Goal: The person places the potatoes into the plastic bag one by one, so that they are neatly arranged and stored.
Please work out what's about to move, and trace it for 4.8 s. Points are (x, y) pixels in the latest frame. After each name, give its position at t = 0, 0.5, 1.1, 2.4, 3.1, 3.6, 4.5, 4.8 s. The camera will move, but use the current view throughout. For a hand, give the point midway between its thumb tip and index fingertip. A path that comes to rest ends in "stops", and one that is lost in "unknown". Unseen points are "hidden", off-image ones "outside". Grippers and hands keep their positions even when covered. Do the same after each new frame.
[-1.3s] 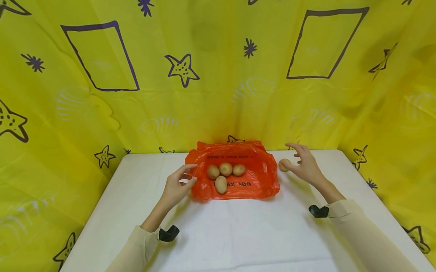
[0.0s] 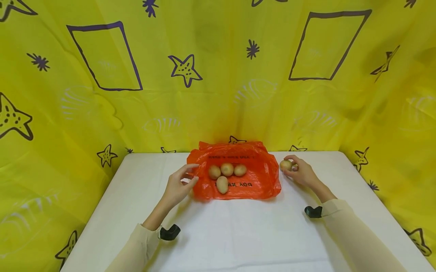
small pale yellow potato: (285, 165) (285, 166) (286, 165) (289, 163) (291, 162) (289, 165) (284, 173) (280, 175)
right hand: (288, 166) (287, 166) (287, 166) (292, 164) (294, 163) (292, 167) (287, 175) (283, 179)

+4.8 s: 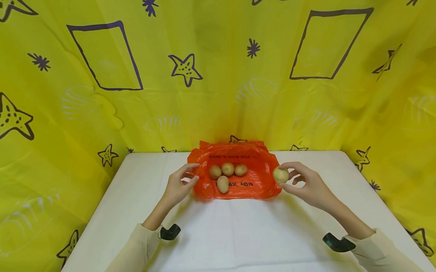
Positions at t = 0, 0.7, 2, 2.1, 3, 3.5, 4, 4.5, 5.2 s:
small pale yellow potato: (281, 175) (265, 176) (241, 177) (240, 177) (234, 183) stops
right hand: (284, 178) (267, 179) (243, 178) (242, 179) (242, 184) (241, 183) (241, 182) (240, 178) (242, 177)

